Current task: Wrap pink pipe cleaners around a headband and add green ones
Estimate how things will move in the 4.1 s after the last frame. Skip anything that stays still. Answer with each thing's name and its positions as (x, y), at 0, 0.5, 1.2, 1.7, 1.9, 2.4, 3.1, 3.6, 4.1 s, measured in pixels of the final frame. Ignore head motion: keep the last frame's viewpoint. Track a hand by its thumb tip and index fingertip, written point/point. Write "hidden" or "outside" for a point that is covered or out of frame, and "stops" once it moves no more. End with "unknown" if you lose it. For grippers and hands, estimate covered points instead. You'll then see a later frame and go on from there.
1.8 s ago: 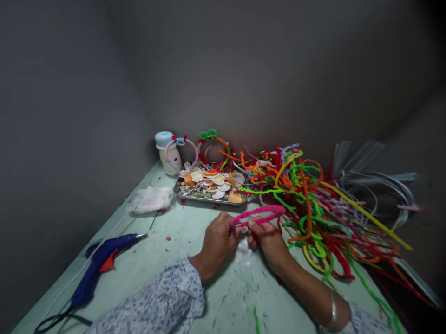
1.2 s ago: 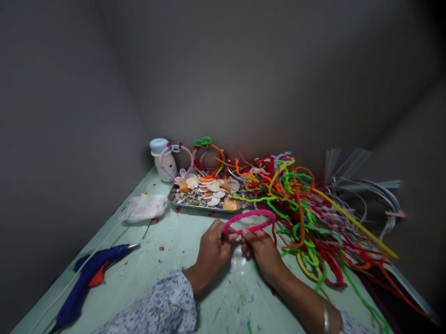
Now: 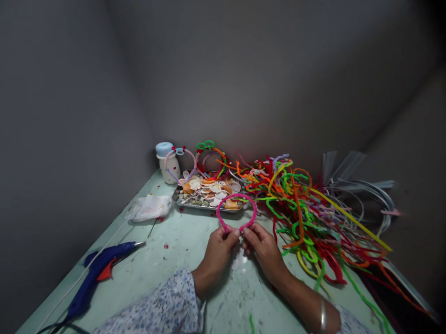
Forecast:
pink wrapped headband: (237, 211) (239, 208) (240, 206) (234, 231) (233, 234) (267, 247) stops
tangled bunch of colorful pipe cleaners: (295, 212) (295, 212) (295, 212) (295, 212) (295, 212) (303, 188) (311, 190) (320, 188) (321, 189)
left hand: (243, 229)/(242, 238) (232, 225)/(236, 226) (228, 225)/(231, 225) (216, 209)/(215, 210) (221, 214)/(220, 214) (232, 219)/(232, 212) (271, 198)/(271, 195) (274, 195)/(273, 194) (279, 197)/(279, 194)
right hand: (245, 228)/(245, 236) (252, 224)/(251, 230) (246, 230)/(247, 227) (238, 244)/(238, 242) (258, 229)/(256, 225) (299, 194)/(305, 180) (320, 190)/(326, 177) (334, 187)/(342, 175) (327, 189)/(341, 175)

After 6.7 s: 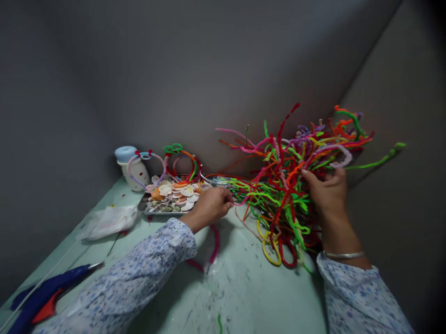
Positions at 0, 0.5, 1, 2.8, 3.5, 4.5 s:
tangled bunch of colorful pipe cleaners: (293, 173) (292, 175) (291, 177) (303, 179) (299, 180) (298, 182)
pink pipe cleaner: hidden hidden hidden hidden (235, 177) (217, 189)
left hand: (229, 203)/(231, 204) (238, 202)/(239, 205) (239, 172)/(236, 172) unknown

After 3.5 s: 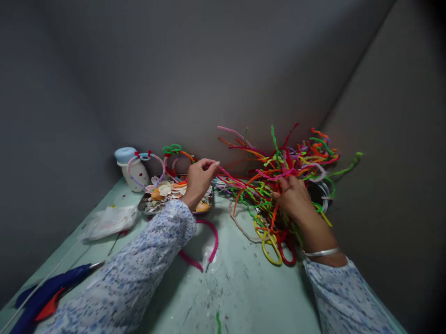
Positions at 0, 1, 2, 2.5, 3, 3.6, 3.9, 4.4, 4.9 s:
tangled bunch of colorful pipe cleaners: (287, 184) (286, 186) (283, 184) (286, 184) (287, 186) (287, 186) (286, 184) (284, 193) (284, 193)
pink pipe cleaner: (233, 181) (219, 191) (235, 202) (240, 189) (236, 204) (224, 224) (220, 204) (219, 212) (220, 199)
left hand: (219, 163)/(218, 165) (198, 181)/(199, 181) (224, 184)/(223, 185) (225, 179)/(224, 183) (220, 190)/(219, 184) (210, 231)/(210, 234) (203, 210)/(203, 215) (206, 215)/(209, 221) (200, 209)/(200, 213)
right hand: (273, 191)/(275, 178) (246, 202)/(241, 193) (257, 192)/(254, 193) (259, 193)/(258, 198) (252, 205)/(251, 211) (241, 213)/(239, 217) (256, 197)/(256, 200) (227, 222)/(224, 216) (232, 222)/(233, 219)

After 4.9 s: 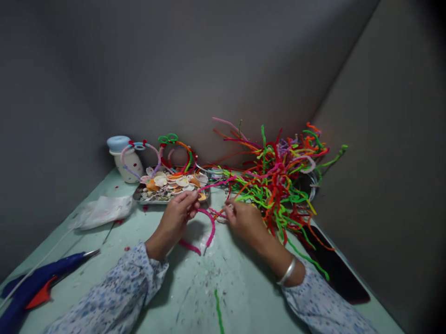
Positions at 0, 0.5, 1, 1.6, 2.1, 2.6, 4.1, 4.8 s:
pink wrapped headband: (199, 229) (199, 229) (199, 229) (199, 229) (199, 229) (199, 229) (204, 207) (210, 186)
pink pipe cleaner: (217, 185) (216, 184) (225, 202) (228, 207) (228, 211) (228, 210) (233, 211) (251, 234)
left hand: (199, 194)/(198, 199) (197, 194)/(196, 199) (214, 209)/(214, 217) (218, 219)/(220, 223) (223, 227)/(223, 234) (220, 226)/(221, 234) (200, 211)/(198, 218) (208, 204)/(206, 204)
right hand: (228, 209)/(229, 207) (232, 206)/(227, 201) (218, 208)/(210, 206) (223, 207)/(219, 210) (230, 205)/(226, 211) (233, 201)/(228, 207) (220, 208)/(218, 214) (225, 216)/(219, 216)

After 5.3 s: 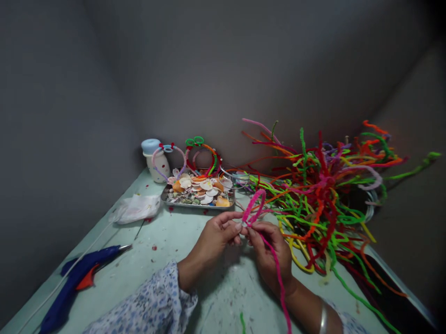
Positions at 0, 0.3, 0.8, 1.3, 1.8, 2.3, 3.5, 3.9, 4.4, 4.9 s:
pink wrapped headband: (254, 207) (256, 209) (256, 213) (255, 217) (256, 220) (256, 225) (254, 219) stops
pink pipe cleaner: (277, 264) (277, 267) (275, 268) (271, 268) (258, 264) (254, 260) (253, 265) (253, 267) (250, 266) (249, 266)
left hand: (244, 224)/(244, 215) (246, 227)/(247, 220) (243, 225)/(245, 222) (240, 224)/(241, 225) (236, 225)/(238, 227) (236, 227)/(239, 230) (234, 229)/(245, 225) (238, 224)/(243, 222) (239, 222)/(235, 229) (239, 224)/(236, 231)
right hand: (252, 233)/(252, 228) (251, 235)/(251, 230) (249, 236)/(250, 230) (247, 238)/(247, 231) (247, 233)/(247, 230) (247, 228)/(241, 226) (249, 223)/(247, 229) (249, 223)/(247, 226) (247, 227)/(243, 225) (247, 228)/(243, 225)

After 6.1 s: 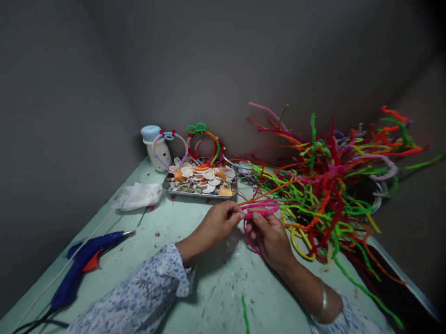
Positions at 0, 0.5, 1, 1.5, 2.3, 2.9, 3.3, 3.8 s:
pink pipe cleaner: (249, 243) (257, 278) (279, 275) (252, 276) (232, 264) (273, 235) (261, 207) (258, 203)
right hand: (253, 213)/(248, 214) (255, 212)/(251, 214) (253, 213)/(251, 215) (253, 215)/(248, 215) (247, 219)/(247, 220) stops

